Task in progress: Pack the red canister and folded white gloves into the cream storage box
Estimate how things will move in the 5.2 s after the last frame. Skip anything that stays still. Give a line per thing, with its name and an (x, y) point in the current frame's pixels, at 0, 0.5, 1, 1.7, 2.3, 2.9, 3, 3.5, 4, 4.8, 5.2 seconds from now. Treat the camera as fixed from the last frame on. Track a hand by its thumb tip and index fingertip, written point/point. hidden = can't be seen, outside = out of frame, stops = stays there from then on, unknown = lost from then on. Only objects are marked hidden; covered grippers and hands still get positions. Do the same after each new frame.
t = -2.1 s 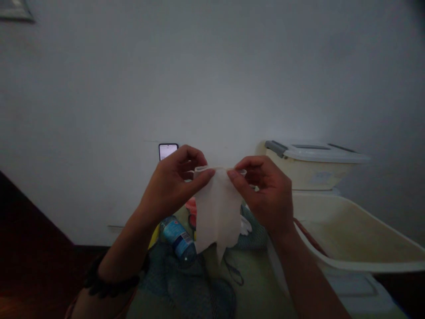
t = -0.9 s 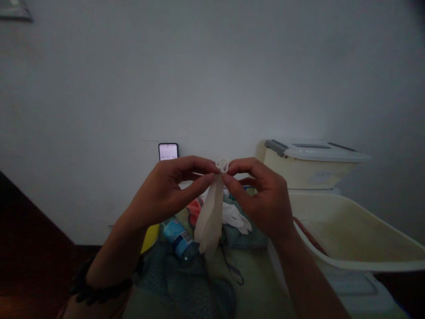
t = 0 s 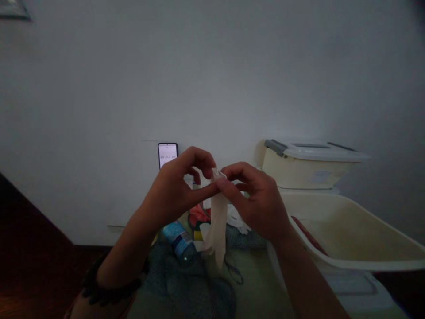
white rubber glove: (218, 217) (224, 215) (222, 211) (227, 203) (234, 201) (228, 199) (231, 195) (254, 194) (232, 199) (228, 207) (217, 234)
left hand: (222, 184)/(213, 171) (214, 180)/(215, 173) (219, 178)/(218, 169) (240, 218)/(237, 188) (239, 226)/(244, 217) (239, 218)/(242, 223) (237, 222)/(239, 227) (219, 252)/(222, 242) (236, 226)/(243, 225) (236, 222)/(237, 223) (226, 233)/(223, 234)
right hand: (217, 182)/(220, 182) (235, 176)/(232, 184) (230, 176)/(231, 179) (252, 160)/(254, 163) (252, 154)/(252, 159) (257, 152)/(256, 156) (263, 150)/(261, 154) (297, 143)/(290, 147) (254, 153)/(253, 159) (239, 160)/(237, 165) (227, 171)/(226, 176)

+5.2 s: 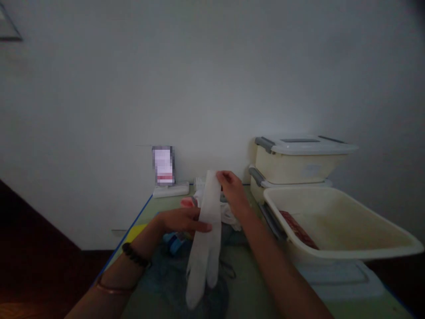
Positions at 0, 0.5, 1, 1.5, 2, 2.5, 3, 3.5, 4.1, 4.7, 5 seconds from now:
white rubber glove: (208, 233) (204, 227) (210, 227) (210, 226) (209, 227) (206, 223) (206, 222) (215, 227) (220, 224) (211, 219) (210, 220)
left hand: (215, 231)/(216, 232) (208, 218)/(199, 224) (215, 219)/(215, 213) (213, 209)/(212, 212) (212, 210)/(213, 210) (208, 210)/(214, 210) (208, 207)/(208, 204) (212, 213)/(215, 211) (210, 204)/(212, 206) (206, 197)/(207, 197) (208, 201)/(206, 202)
right hand: (217, 172)/(217, 177) (208, 172)/(208, 176) (208, 175)/(208, 179) (209, 175)/(210, 178) (201, 184)/(202, 186) (212, 231)/(210, 228) (216, 223)/(218, 216) (218, 217)/(217, 210) (224, 212)/(222, 206) (215, 224)/(215, 222) (215, 225)/(214, 224)

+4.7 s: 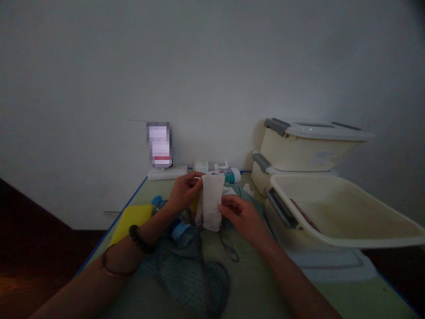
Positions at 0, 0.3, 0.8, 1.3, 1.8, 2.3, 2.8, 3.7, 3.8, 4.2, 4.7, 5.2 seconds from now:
white rubber glove: (212, 202) (211, 203) (212, 204) (213, 165) (214, 163) (214, 165) (209, 168) (218, 166) (218, 166) (215, 161) (213, 164) (218, 163)
left hand: (208, 179)/(208, 180) (210, 183)/(208, 184) (213, 184)/(209, 183) (203, 137)/(189, 133) (200, 135)/(189, 129) (202, 140)/(191, 126) (201, 135)/(193, 135) (202, 136)/(198, 141) (202, 136)/(198, 140) (199, 122)/(210, 132) (207, 133)/(204, 135) (210, 136)/(204, 139)
right hand: (217, 207)/(216, 206) (217, 209)/(215, 208) (221, 202)/(219, 201) (226, 137)/(229, 152) (227, 137)/(224, 147) (226, 140)/(224, 148) (224, 140)/(220, 146) (229, 141)/(225, 141) (228, 141)/(226, 142) (229, 142)/(227, 141) (236, 134)/(227, 135) (234, 135)/(229, 138)

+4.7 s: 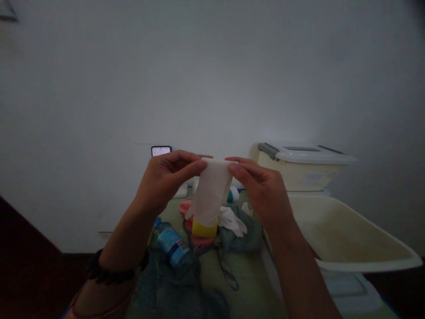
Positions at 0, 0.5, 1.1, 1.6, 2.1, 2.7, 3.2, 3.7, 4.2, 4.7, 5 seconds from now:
white rubber glove: (211, 191) (216, 190) (211, 193) (208, 196) (224, 185) (228, 183) (228, 189) stops
left hand: (206, 164)/(204, 166) (209, 167)/(204, 169) (209, 166)/(201, 166) (210, 168)/(202, 166) (216, 190)/(211, 189) (218, 191)/(212, 180) (220, 196)/(221, 184) (221, 198)/(224, 196) (217, 197)/(219, 192) (218, 198)/(217, 201) (218, 208)/(221, 208)
right hand: (230, 166)/(224, 165) (228, 167)/(225, 167) (229, 166)/(235, 165) (217, 179)/(220, 174) (230, 167)/(232, 166) (232, 165)/(235, 163) (235, 165)/(240, 160) (234, 167)/(240, 161) (237, 165)/(242, 158) (238, 166)/(242, 158) (237, 166)/(238, 158)

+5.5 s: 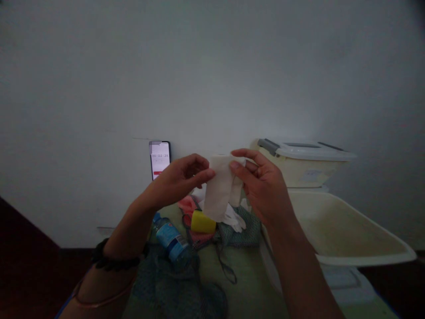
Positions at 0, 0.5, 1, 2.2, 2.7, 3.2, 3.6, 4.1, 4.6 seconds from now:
white rubber glove: (222, 186) (212, 190) (208, 188) (218, 190) (218, 192) (208, 186) (206, 186) (214, 189) (210, 184)
left hand: (216, 175)/(213, 175) (208, 163)/(203, 168) (204, 158)/(200, 166) (204, 157)/(204, 167) (210, 172)/(212, 176) (206, 160)/(205, 167) (208, 164)/(207, 168) (206, 159)/(208, 169) (207, 161)/(206, 161)
right hand: (231, 163)/(233, 154) (227, 167)/(226, 155) (226, 172)/(226, 157) (230, 167)/(230, 162) (229, 166)/(229, 163) (230, 166)/(229, 167) (230, 161)/(219, 165) (225, 167)/(220, 168) (229, 163)/(224, 163)

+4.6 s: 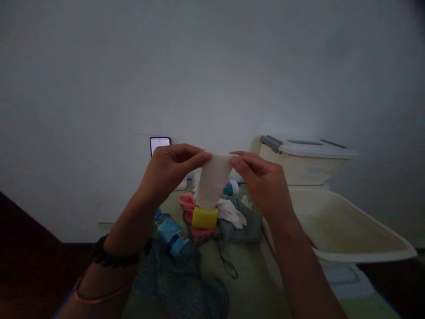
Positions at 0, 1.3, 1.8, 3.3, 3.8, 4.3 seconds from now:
left hand: (210, 156)/(209, 157) (215, 167)/(207, 148) (215, 174)/(211, 170) (207, 167)/(207, 168) (205, 164)/(205, 162) (217, 176)/(215, 176)
right hand: (233, 159)/(227, 159) (219, 173)/(217, 166) (222, 174)/(220, 167) (241, 173)/(228, 176) (219, 170)/(219, 171) (223, 166)/(223, 164)

